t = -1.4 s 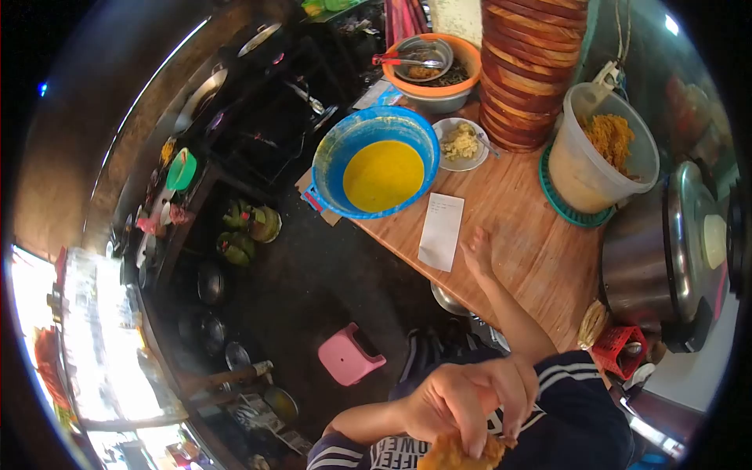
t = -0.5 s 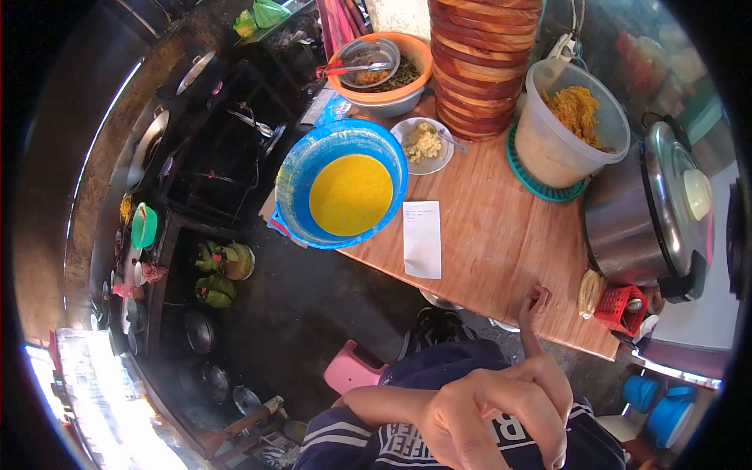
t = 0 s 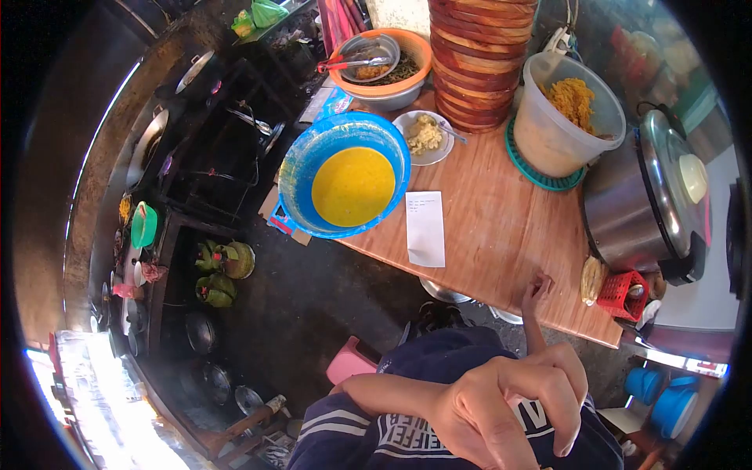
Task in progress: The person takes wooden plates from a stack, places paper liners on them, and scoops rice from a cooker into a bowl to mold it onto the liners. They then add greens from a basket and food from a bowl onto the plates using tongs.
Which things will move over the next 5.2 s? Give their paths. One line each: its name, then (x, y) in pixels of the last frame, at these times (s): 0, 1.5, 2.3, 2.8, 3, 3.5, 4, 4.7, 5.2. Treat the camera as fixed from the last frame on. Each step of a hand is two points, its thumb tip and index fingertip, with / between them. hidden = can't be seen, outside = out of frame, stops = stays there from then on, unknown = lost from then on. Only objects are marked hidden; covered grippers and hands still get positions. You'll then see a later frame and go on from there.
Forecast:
right hand: (534, 284)/(540, 275) (619, 121)/(623, 109) unknown

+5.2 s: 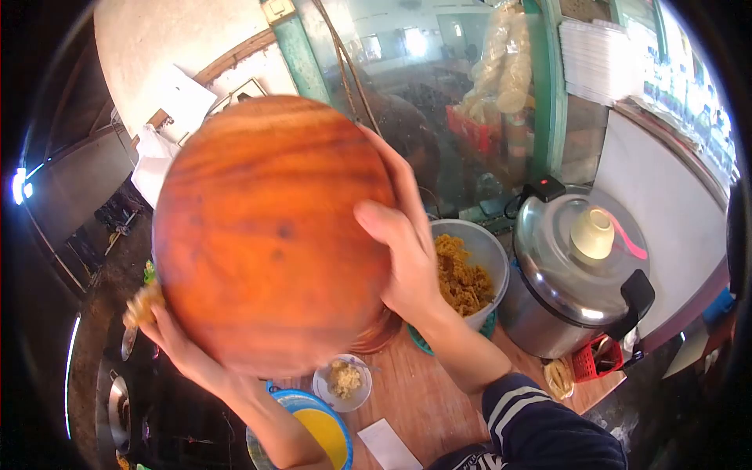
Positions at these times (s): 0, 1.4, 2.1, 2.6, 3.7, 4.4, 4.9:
piece of fried fritter: (145, 305) outside (452, 458) (471, 445) (449, 467) (440, 453) (431, 445)
round wooden plate: (277, 233) (489, 440) (530, 406) (522, 407) stops
round wooden plate: hidden outside (458, 461) (445, 432) (439, 411) (437, 404) (437, 404)
left hand: (156, 307)/(147, 291) outside (448, 465)/(452, 454) (462, 448)/(466, 438) (448, 469)/(451, 464) (439, 457)/(441, 453) (427, 449)/(430, 443)
right hand: (370, 204)/(366, 139) (531, 426)/(519, 425) (546, 429)/(546, 405) (517, 450)/(503, 441) (467, 390)/(469, 381) (531, 441)/(533, 437) unknown

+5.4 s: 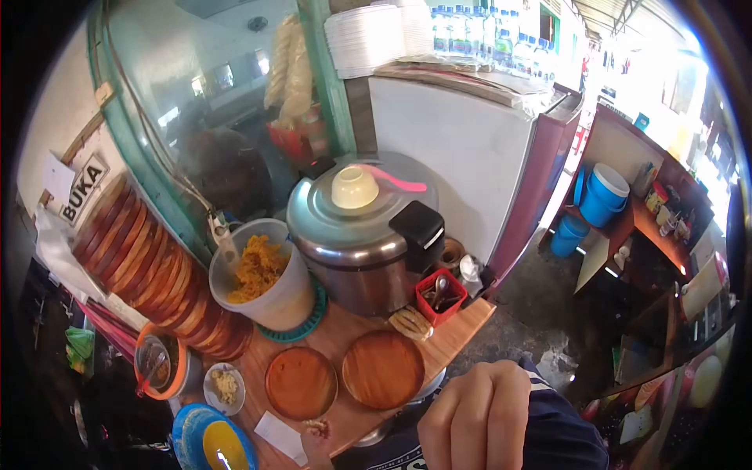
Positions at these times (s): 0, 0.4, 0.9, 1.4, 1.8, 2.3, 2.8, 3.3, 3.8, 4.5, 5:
piece of fried fritter: (314, 425) (326, 410) (332, 422) (309, 401) (298, 388) (286, 390) (295, 379) (313, 384) (313, 385) (326, 380) (330, 380)
scalloped brown paper liner: hidden hidden (407, 54) (412, 45) (397, 50) (383, 12) (282, 339) (314, 369) (312, 369) stops
left hand: (314, 428)/(315, 422) (326, 412)/(326, 407) (330, 418)/(335, 418) (306, 405)/(309, 400) (299, 394)/(299, 390) (285, 397)/(283, 388) (291, 386)/(284, 371) (310, 391)/(307, 378) (314, 389)/(312, 379) (329, 383)/(323, 373) (332, 382)/(328, 372)
right hand: outside (438, 60)/(430, 57) (419, 45)/(422, 48) (425, 43)/(424, 41) (416, 48)/(415, 44) (439, 4)/outside (311, 318)/(305, 316) (321, 369)/(311, 364) (322, 357)/(312, 357) (316, 348)/(309, 350) (318, 344)/(312, 348)

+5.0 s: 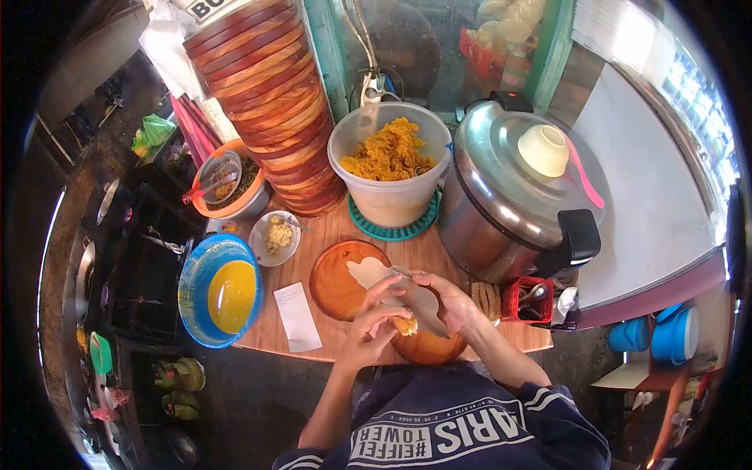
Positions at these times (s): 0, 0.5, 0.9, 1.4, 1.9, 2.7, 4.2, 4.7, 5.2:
piece of fried fritter: (405, 325) (409, 328) (393, 333) (350, 282) (333, 304) (329, 312) (397, 340) stops
scalloped brown paper liner: (397, 294) (394, 305) (385, 306) (371, 272) (355, 274) (354, 281) stops
scalloped brown paper liner: hidden hidden hidden (431, 269) (436, 290) (431, 305) (434, 321) (432, 319) (432, 312)
scalloped brown paper liner: hidden hidden hidden hidden hidden hidden (681, 132) (683, 113) hidden
left hand: (405, 329)/(409, 317) (397, 332)/(410, 320) (386, 336)/(396, 327) (342, 288)/(345, 272) (331, 306)/(335, 299) (325, 315)/(328, 307) (396, 340)/(399, 335) stops
right hand: (418, 278)/(406, 276) (410, 295)/(399, 292) (408, 295)/(402, 297) (482, 268)/(470, 260) (470, 301)/(461, 296) (465, 311)/(465, 308) unknown

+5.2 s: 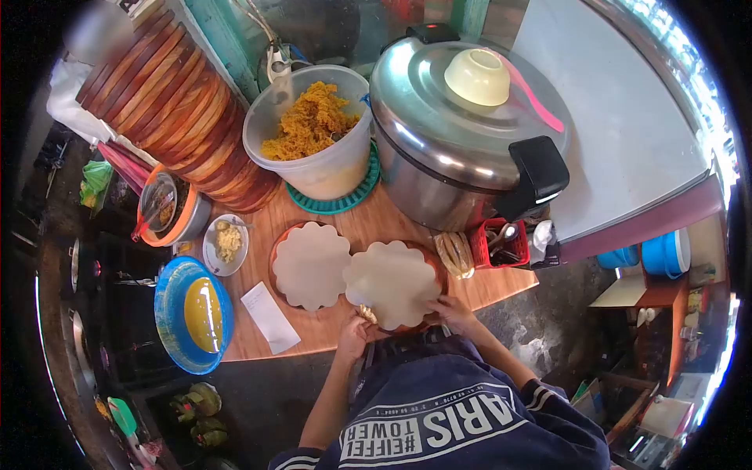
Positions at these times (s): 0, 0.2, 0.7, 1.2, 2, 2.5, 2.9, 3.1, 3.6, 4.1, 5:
piece of fried fritter: (368, 315) (370, 318) (359, 321) (351, 308) outside hidden hidden hidden (247, 457) (288, 311) (295, 308)
scalloped brown paper liner: (392, 284) (398, 278) (401, 286) (399, 289) (380, 296) stops
left hand: (364, 319)/(367, 312) (367, 321)/(372, 313) (355, 325)/(357, 318) (351, 320)/(348, 306) outside outside outside outside (250, 460)/(229, 443) (287, 317)/(288, 311) (295, 312)/(296, 309)
right hand: (431, 299)/(425, 305) (436, 298)/(435, 299) (436, 304)/(442, 308) (436, 294)/(442, 289) (343, 265)/(350, 253) (348, 259)/(351, 254) (334, 257)/(336, 255) (333, 257)/(336, 253) (336, 256)/(338, 252) stops

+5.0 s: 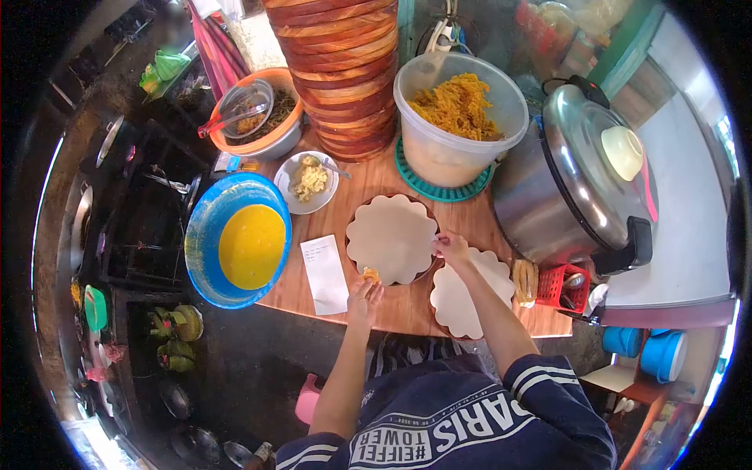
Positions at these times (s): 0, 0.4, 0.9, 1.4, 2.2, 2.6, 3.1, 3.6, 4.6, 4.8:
piece of fried fritter: (370, 276) (376, 282) (431, 312) (425, 310) (443, 319) (446, 306) (453, 388) outside outside outside
clear plastic packet of pale sticks: (525, 282) (525, 282) (525, 282) (525, 282) (523, 303) (519, 388) outside outside outside outside
left hand: (370, 280)/(368, 277) (374, 287)/(375, 284) (428, 316)/(429, 311) (422, 315)/(421, 309) (442, 325)/(441, 319) (441, 307)/(444, 305) (451, 393)/(453, 392) outside/(461, 469) outside outside
right hand: (434, 243)/(434, 239) (478, 250)/(485, 240) (501, 274)/(502, 259) (516, 300)/(520, 291) (535, 316)/(527, 320) (512, 407)/(507, 405) outside outside outside outside

